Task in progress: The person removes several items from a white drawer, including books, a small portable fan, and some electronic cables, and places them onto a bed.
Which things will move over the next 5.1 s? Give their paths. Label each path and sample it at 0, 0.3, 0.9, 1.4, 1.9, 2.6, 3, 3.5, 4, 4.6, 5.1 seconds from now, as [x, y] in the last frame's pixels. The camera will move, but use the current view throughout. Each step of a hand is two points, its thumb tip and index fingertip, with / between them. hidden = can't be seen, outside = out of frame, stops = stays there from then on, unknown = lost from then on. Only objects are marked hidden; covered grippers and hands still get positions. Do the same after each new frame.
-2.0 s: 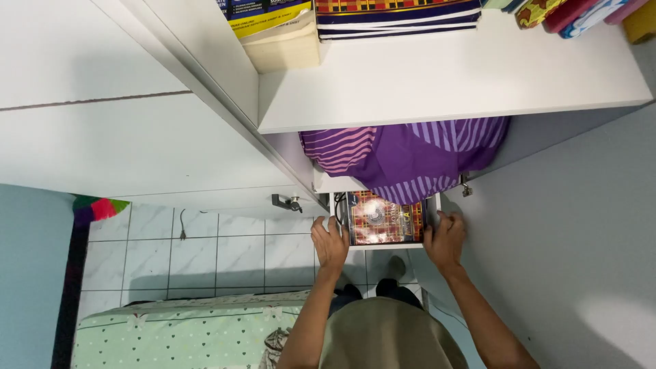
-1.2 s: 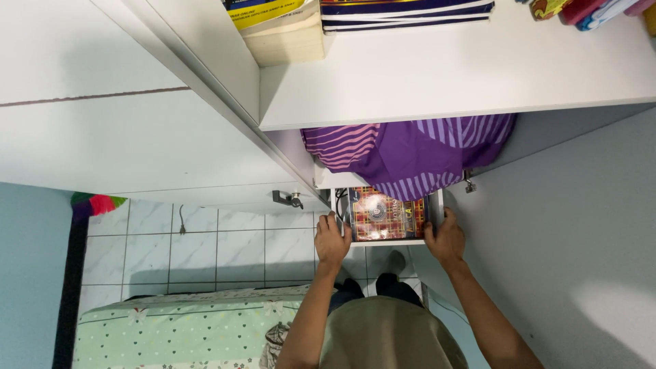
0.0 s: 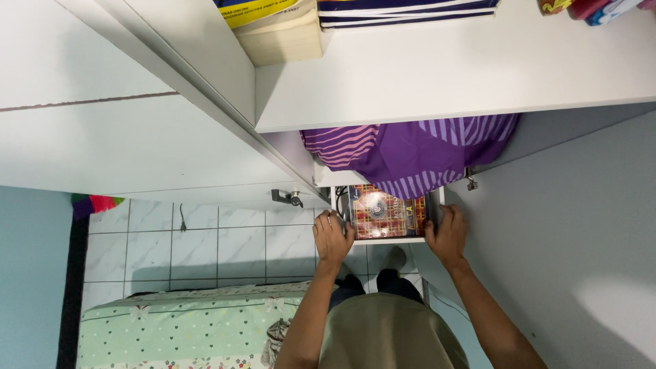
red plaid notebook: [387, 213] [387, 213] [387, 213] [387, 213] [387, 213] [387, 214] [385, 238] [374, 255] [297, 300] outside outside
left hand: [348, 224]/[335, 211] [346, 224]/[338, 210] [348, 225]/[335, 211] [348, 224]/[336, 212] [348, 224]/[334, 210] [366, 217]/[352, 205] [354, 238]/[351, 231] [325, 239]/[333, 243] [286, 334]/[279, 321] outside outside
right hand: [430, 220]/[441, 206] [430, 220]/[443, 203] [427, 220]/[443, 206] [429, 220]/[445, 204] [429, 220]/[445, 202] [408, 209]/[425, 194] [401, 249]/[417, 235] [380, 232]/[377, 230] [299, 294]/[302, 291] outside outside/[252, 368]

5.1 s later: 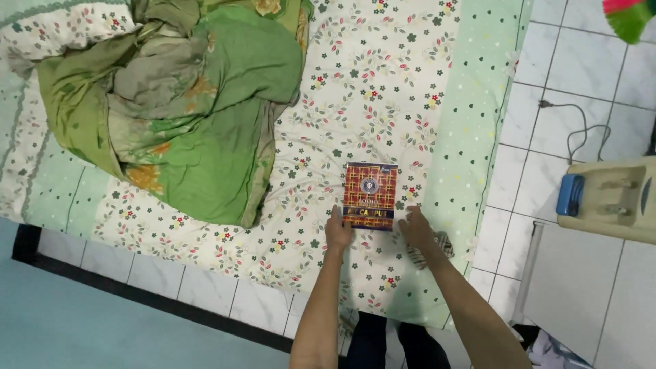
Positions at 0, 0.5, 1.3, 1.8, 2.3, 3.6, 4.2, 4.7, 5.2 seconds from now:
red plaid notebook: outside outside outside outside outside [397, 292] [335, 213] [352, 190] [353, 188]
left hand: [352, 220]/[339, 206] [415, 257]/[411, 247] outside outside outside [385, 310]/[379, 298] [312, 230]/[306, 214] [337, 221]/[333, 208] [491, 339]/[489, 322]
right hand: [401, 219]/[408, 208] [439, 259]/[439, 253] outside outside outside [426, 322]/[431, 307] [362, 238]/[365, 235] [382, 236]/[386, 230] [503, 357]/[496, 345]

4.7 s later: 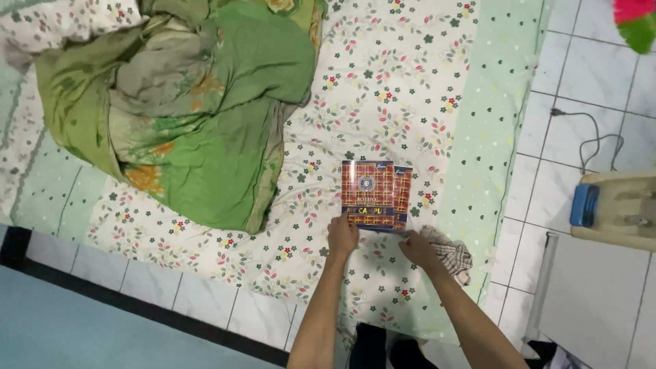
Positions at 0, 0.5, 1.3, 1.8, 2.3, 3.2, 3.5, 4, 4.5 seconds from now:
white and pink portable fan: outside outside outside outside outside outside outside [443, 272] [423, 197]
left hand: [354, 226]/[349, 212] [529, 354]/[523, 335] outside outside outside outside [462, 319]/[441, 297] [419, 256]/[407, 246] [378, 230]/[371, 228]
right hand: [401, 242]/[404, 236] outside/[529, 359] outside outside outside outside [481, 357]/[462, 362] [438, 281]/[429, 298] [417, 210]/[419, 218]

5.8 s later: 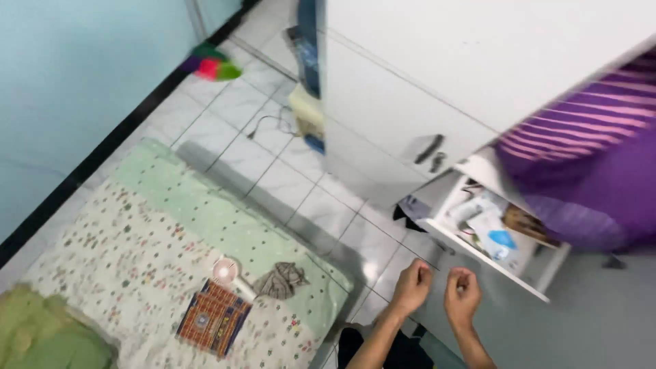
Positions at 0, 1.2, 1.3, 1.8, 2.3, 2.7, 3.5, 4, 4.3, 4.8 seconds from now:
brown paperback novel: [529, 225] [529, 225] [519, 232] [528, 254] [400, 280] [304, 326] outside [217, 352] stops
white and blue packet: [497, 238] [486, 240] [492, 240] [487, 242] [482, 244] stops
left hand: [427, 270]/[426, 278] [471, 239]/[464, 220] [472, 237]/[466, 221] [503, 229]/[485, 236] [384, 263]/[385, 266] [289, 327]/[292, 334] outside outside [227, 366]/[224, 366] [305, 318]/[297, 315]
right hand: [456, 272]/[452, 275] [510, 241]/[511, 243] [521, 235]/[517, 238] [513, 283]/[511, 282] [421, 279]/[409, 275] [301, 302]/[300, 307] [254, 367]/[254, 358] [219, 359]/[220, 336] [228, 347]/[223, 331] [356, 295]/[360, 284]

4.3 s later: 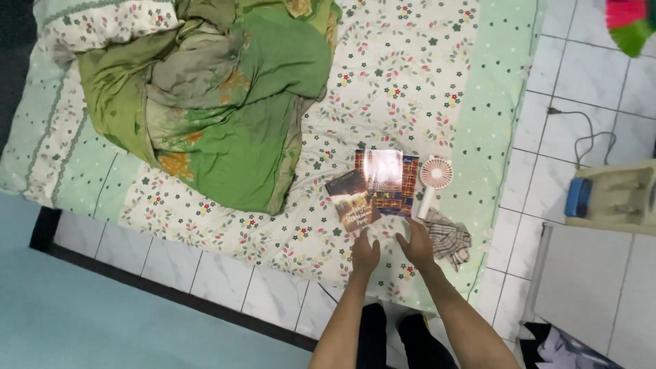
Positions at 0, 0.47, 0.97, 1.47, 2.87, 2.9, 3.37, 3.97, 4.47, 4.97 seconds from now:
white and blue packet: outside outside outside outside outside [525, 363] [426, 285] [362, 211] [351, 164] [351, 164]
left hand: [378, 240]/[366, 230] [484, 326]/[469, 305] outside outside outside outside [433, 305]/[430, 300] [356, 225]/[350, 208] [377, 220]/[371, 210] [486, 336]/[475, 319]
right hand: [395, 232]/[404, 216] outside outside outside outside outside [458, 316]/[447, 308] [373, 224]/[372, 221] [391, 212]/[393, 203] [523, 358]/[519, 351]

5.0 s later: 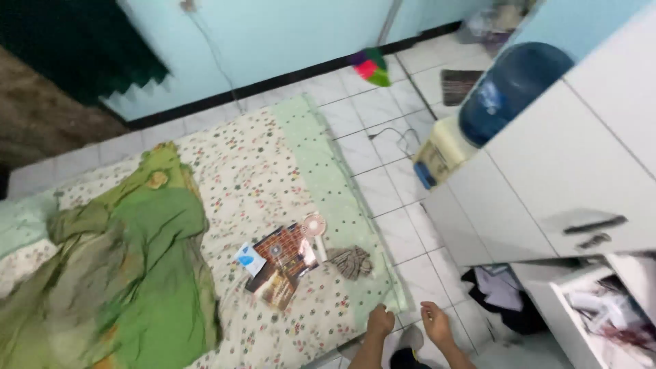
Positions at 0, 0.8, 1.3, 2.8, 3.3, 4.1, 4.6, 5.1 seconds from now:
tangled black and red cables: [618, 333] [618, 333] [607, 348] outside outside outside outside outside
left hand: [389, 311]/[382, 305] outside/[607, 365] outside/[578, 367] [599, 366]/[579, 347] [598, 355]/[591, 333] [588, 360]/[562, 339] [610, 350]/[599, 334] [577, 348]/[576, 328]
right hand: [422, 306]/[421, 303] outside [609, 352]/[603, 358] outside outside outside outside outside

